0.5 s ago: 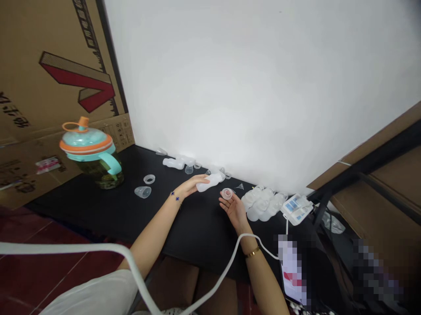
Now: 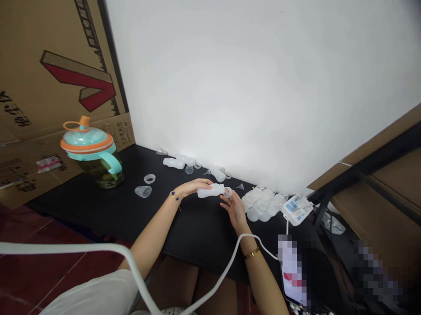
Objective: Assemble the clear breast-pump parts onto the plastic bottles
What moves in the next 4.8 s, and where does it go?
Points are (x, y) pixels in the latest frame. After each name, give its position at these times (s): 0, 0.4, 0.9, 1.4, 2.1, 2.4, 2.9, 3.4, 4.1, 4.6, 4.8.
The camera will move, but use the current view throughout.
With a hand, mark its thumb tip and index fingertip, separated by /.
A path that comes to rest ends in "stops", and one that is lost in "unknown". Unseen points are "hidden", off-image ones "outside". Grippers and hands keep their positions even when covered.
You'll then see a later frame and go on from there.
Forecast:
left hand: (212, 188)/(215, 187) (215, 192)/(217, 191) (216, 192)/(218, 192) (219, 196)/(219, 196) (218, 198)/(221, 193) stops

